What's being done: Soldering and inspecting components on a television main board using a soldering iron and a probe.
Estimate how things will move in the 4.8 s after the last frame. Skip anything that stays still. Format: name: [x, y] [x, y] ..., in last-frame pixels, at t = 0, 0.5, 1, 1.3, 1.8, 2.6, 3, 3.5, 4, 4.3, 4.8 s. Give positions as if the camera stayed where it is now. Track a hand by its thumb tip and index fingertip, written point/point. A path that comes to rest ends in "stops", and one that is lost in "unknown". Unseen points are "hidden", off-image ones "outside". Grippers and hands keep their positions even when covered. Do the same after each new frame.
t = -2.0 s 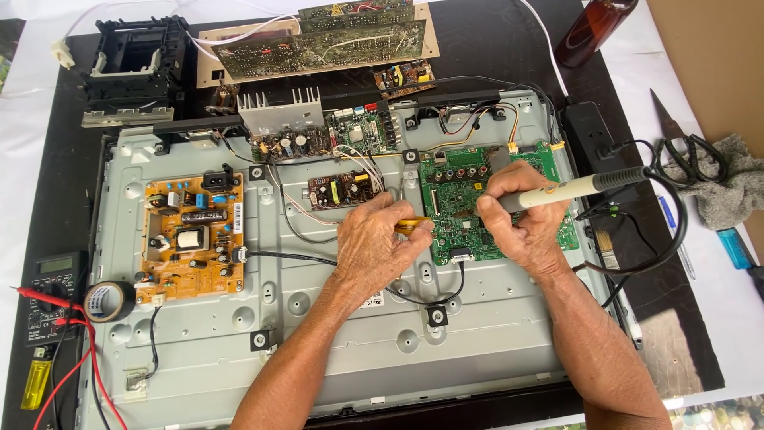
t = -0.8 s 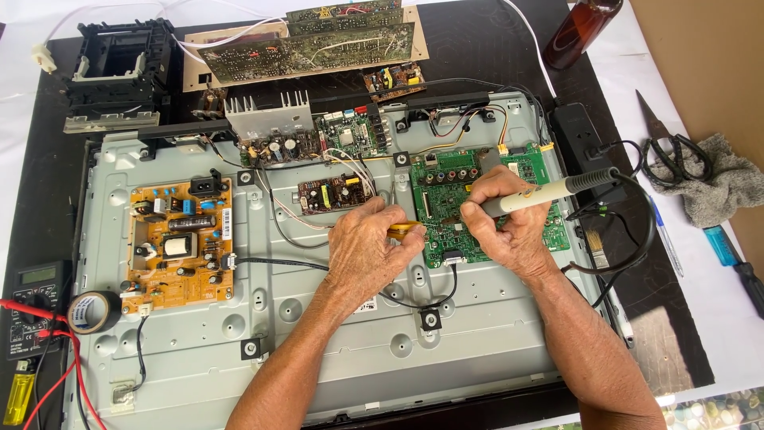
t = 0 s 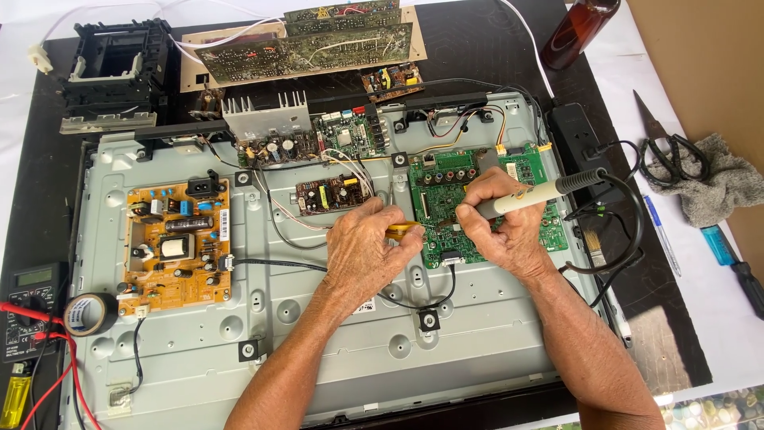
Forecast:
beige soldering iron: [522, 199] [552, 189] [578, 206] [583, 217] [580, 231] [576, 232] [570, 231] [575, 232] [573, 233] stops
small yellow solder wick spool: [401, 231] [415, 236] [428, 238] [430, 239] stops
left hand: [416, 233]/[401, 238] [432, 239]/[416, 242] [440, 242]/[427, 245] [442, 243]/[427, 245] [445, 247]/[427, 245] stops
right hand: [461, 199]/[468, 210] [482, 191]/[484, 202] [504, 207]/[508, 219] [511, 209]/[514, 220] [505, 218]/[509, 229] [501, 221]/[503, 232] stops

